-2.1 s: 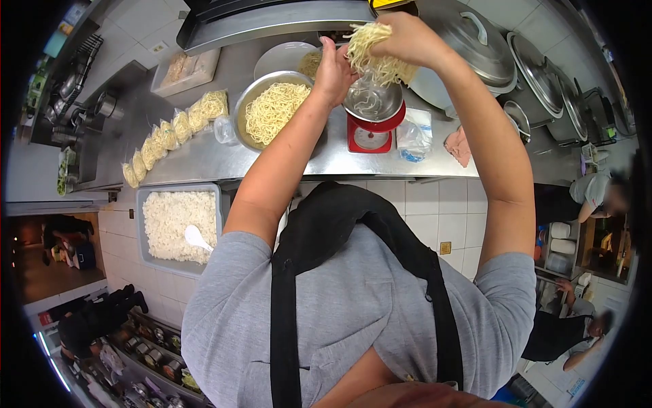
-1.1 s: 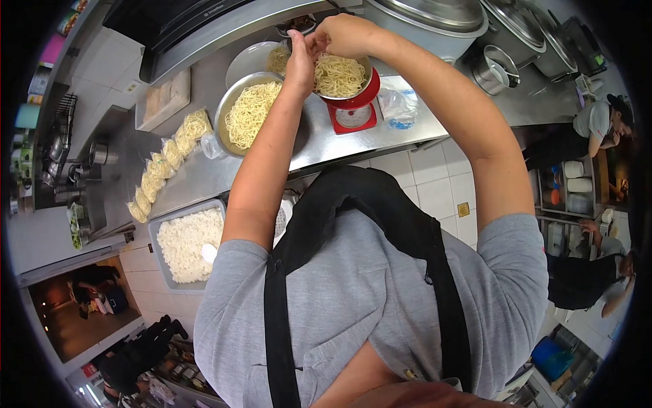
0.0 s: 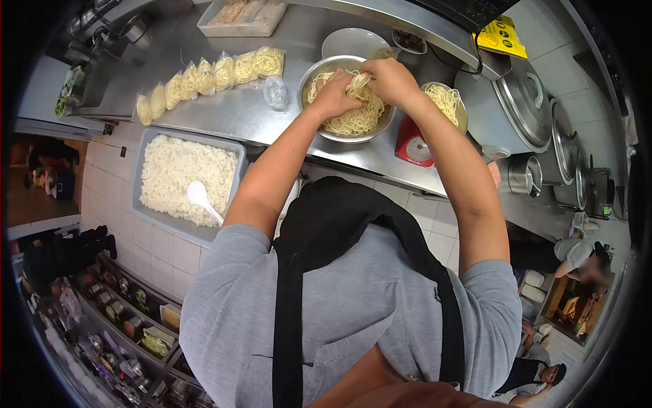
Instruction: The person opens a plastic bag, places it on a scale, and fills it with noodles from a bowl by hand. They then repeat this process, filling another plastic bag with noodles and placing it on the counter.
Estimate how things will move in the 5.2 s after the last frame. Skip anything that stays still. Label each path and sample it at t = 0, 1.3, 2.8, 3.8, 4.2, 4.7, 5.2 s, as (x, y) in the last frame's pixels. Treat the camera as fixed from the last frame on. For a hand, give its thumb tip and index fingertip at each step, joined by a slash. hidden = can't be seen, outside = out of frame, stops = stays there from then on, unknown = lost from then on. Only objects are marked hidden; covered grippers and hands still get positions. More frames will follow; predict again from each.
small bunch of yellow noodles: (359, 85) (372, 55) hidden hidden hidden hidden hidden
small bunch of yellow noodles: hidden hidden hidden hidden (364, 93) (380, 78) (481, 73)
left hand: (363, 108)/(358, 77) (374, 82)/(377, 77) (355, 93)/(349, 91) (361, 124)/(374, 93) (362, 111)/(361, 88) (370, 96)/(374, 95) (356, 106)/(356, 88)
right hand: (373, 82)/(362, 73) (379, 47)/(372, 43) (407, 95)/(406, 79) (364, 119)/(367, 105) (376, 88)/(372, 83) (385, 65)/(384, 63) (498, 56)/(491, 58)

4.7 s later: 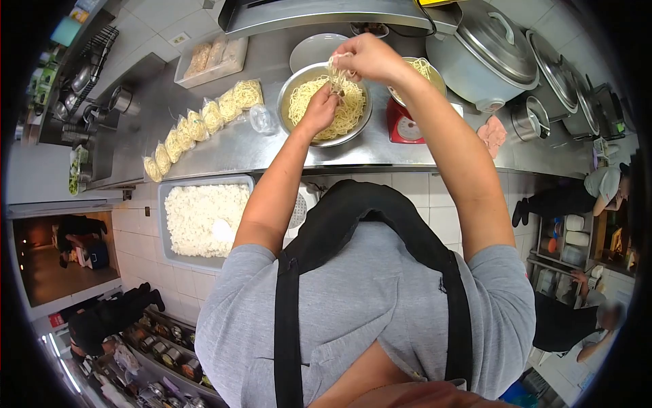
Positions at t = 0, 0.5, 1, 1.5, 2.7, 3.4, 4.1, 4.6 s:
clear plastic bag: (263, 119) (263, 119) (263, 119) (263, 119) (258, 118) (303, 127) (375, 67) (407, 67)
small bunch of yellow noodles: (339, 74) (416, 29) hidden hidden hidden hidden hidden hidden
left hand: (340, 94)/(344, 92) (330, 108)/(326, 91) (315, 89)/(313, 75) (328, 83)/(324, 66) (259, 124)/(257, 124) (297, 143)/(299, 135) (379, 78)/(369, 67) (399, 75)/(401, 60)
right hand: (333, 61)/(334, 60) (422, 4)/(419, 10) (446, 63)/(443, 54) (468, 65)/(463, 54) (392, 130)/(394, 130) (312, 142)/(307, 135) (430, 60)/(431, 51) (429, 70)/(424, 63)

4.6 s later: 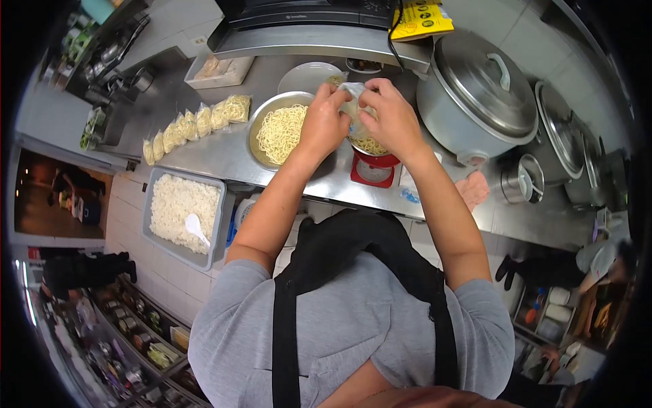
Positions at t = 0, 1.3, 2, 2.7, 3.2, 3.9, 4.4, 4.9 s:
clear plastic bag: (352, 105) (355, 86) (358, 85) (361, 87) (355, 86) (373, 103) (377, 129) (378, 127)
large handful of yellow noodles: (369, 139) (370, 128) (366, 127) (366, 123) (370, 114) (375, 113) (379, 131) (379, 127)
left hand: (339, 113)/(345, 98) (350, 114)/(350, 99) (349, 110)/(349, 95) (352, 107)/(352, 95) (346, 93)/(348, 80) (367, 117)/(381, 93) (369, 123)/(383, 101) (369, 121)/(380, 99)
right hand: (370, 110)/(367, 102) (371, 145)/(362, 114) (369, 142)/(362, 113) (373, 125)/(373, 110) (371, 121)/(374, 96) (378, 118)/(381, 111) (375, 114)/(376, 107) (375, 111)/(370, 102)

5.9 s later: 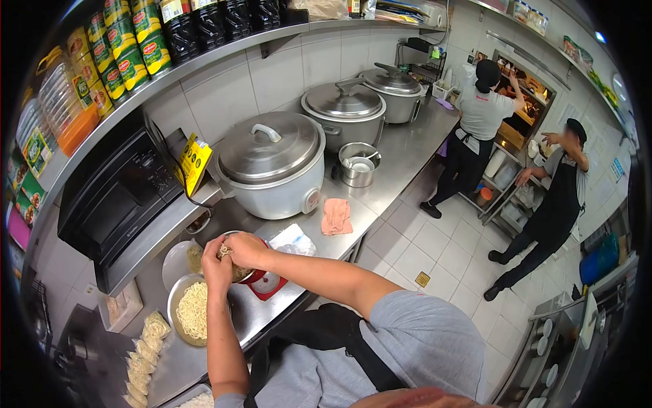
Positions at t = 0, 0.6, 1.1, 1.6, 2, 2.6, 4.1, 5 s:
large handful of yellow noodles: (233, 264) (232, 259) (233, 258) (230, 259) (230, 253) (223, 250) (232, 262) (228, 254)
left hand: (224, 257)/(224, 237) (221, 258)/(219, 249) (230, 258)/(221, 254) (217, 250)/(215, 246) (212, 247)/(210, 245) (207, 242)/(207, 239) (222, 247)/(221, 239) (208, 237)/(208, 240)
right hand: (232, 255)/(230, 252) (228, 241)/(227, 234) (226, 238)/(227, 233) (225, 252)/(226, 237) (223, 247)/(225, 241) (227, 257)/(226, 233) (224, 238)/(228, 230) (236, 249)/(228, 233)

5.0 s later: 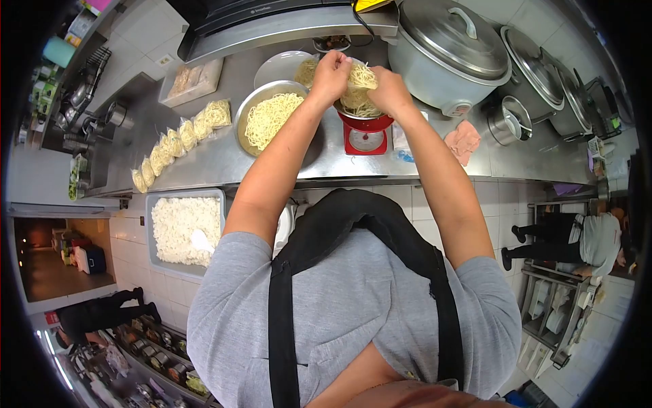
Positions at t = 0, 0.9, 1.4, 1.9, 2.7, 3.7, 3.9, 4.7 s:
clear plastic bag: (358, 87) (355, 84) (349, 67) (329, 79) (327, 78) (325, 152) stops
large handful of yellow noodles: (358, 89) (355, 90) (350, 71) (328, 84) (327, 84) (325, 153) stops
left hand: (350, 59)/(347, 62) (355, 45)/(355, 50) (343, 31)/(343, 35) (328, 29)/(330, 36) (312, 38)/(318, 42) (311, 142)/(308, 140) (310, 140)/(309, 139) (309, 158)/(308, 148)
right hand: (370, 90)/(372, 70) (372, 76)/(367, 65) (367, 77)/(371, 75) (349, 75)/(334, 62) (333, 50)/(326, 48) (336, 141)/(340, 140) (340, 143)/(344, 144) (353, 158)/(358, 158)

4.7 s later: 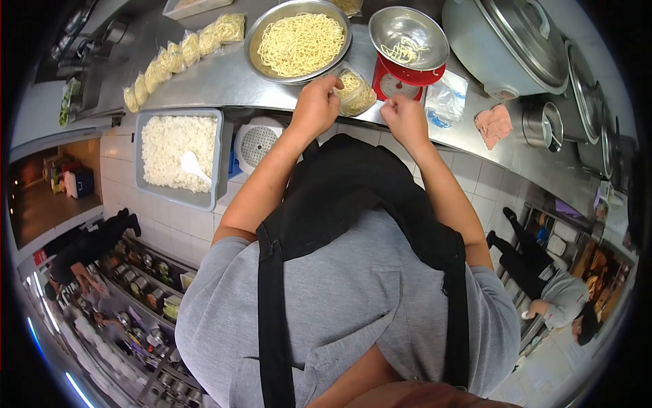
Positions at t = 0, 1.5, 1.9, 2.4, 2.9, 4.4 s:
clear plastic bag: (354, 92) (363, 85) (353, 83) (338, 90) (344, 84) (304, 94)
large handful of yellow noodles: (354, 95) (362, 88) (353, 87) (340, 93) (344, 86) (312, 107)
left hand: (334, 95)/(336, 83) (371, 42)/(369, 57) (348, 74)/(344, 70) (330, 93)/(327, 74) (332, 87)/(333, 67) (295, 76)/(314, 62)
right hand: (384, 107)/(389, 109) (388, 58)/(401, 66) (398, 9)/(397, 31) (340, 56)/(332, 67) (367, 102)/(362, 87) (314, 58)/(279, 90)

